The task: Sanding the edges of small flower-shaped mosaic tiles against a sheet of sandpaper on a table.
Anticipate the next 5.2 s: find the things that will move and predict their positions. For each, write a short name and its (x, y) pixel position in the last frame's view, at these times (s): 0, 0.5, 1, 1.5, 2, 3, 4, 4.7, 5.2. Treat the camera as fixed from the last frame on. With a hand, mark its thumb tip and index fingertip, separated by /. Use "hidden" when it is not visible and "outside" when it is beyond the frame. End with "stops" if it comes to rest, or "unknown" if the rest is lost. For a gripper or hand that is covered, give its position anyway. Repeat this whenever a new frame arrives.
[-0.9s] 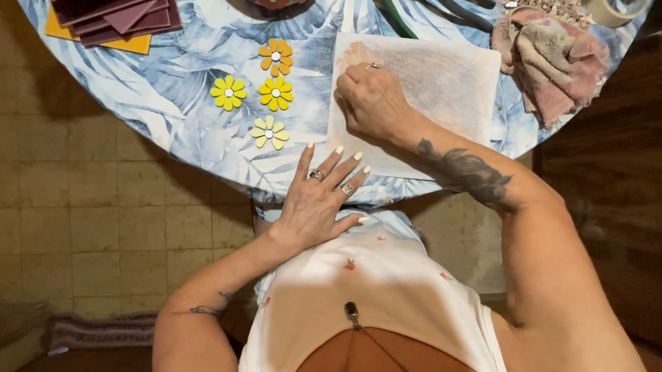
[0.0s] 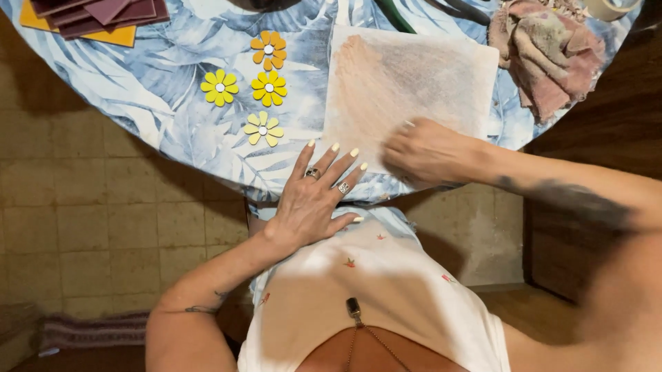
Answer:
small pale yellow petal-shaped tile: hidden (397, 150) (393, 148) hidden hidden (397, 143) (382, 150) (382, 149) (382, 154)
left hand: (357, 216)/(364, 169) (380, 169)/(378, 142) (388, 161)/(387, 151) (368, 203)/(370, 172) (362, 213)/(370, 173) (398, 154)/(401, 133) (382, 162)/(391, 139) (383, 161)/(390, 135) (379, 164)/(390, 141)
right hand: (389, 170)/(395, 163) (404, 143)/(406, 160) (394, 144)/(398, 161) (432, 158)/(438, 161) (352, 134)/(359, 131) (401, 141)/(398, 164) (396, 157)/(379, 161) (397, 158)/(376, 153) (395, 148)/(378, 159)

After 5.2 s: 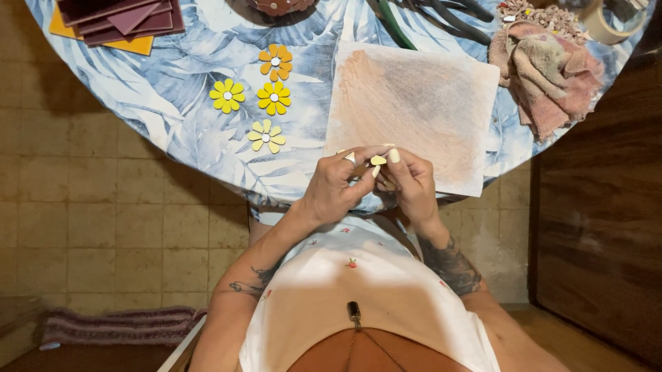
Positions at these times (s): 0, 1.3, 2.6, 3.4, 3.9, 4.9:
left hand: (375, 169)/(387, 148) (377, 173)/(377, 152) (361, 221)/(366, 175) (372, 166)/(377, 134) (381, 164)/(386, 148) (357, 199)/(353, 168)
right hand: (393, 155)/(376, 165) (383, 155)/(372, 167) (348, 90)/(358, 98) (395, 158)/(393, 171) (395, 153)/(393, 172) (400, 164)/(396, 160)

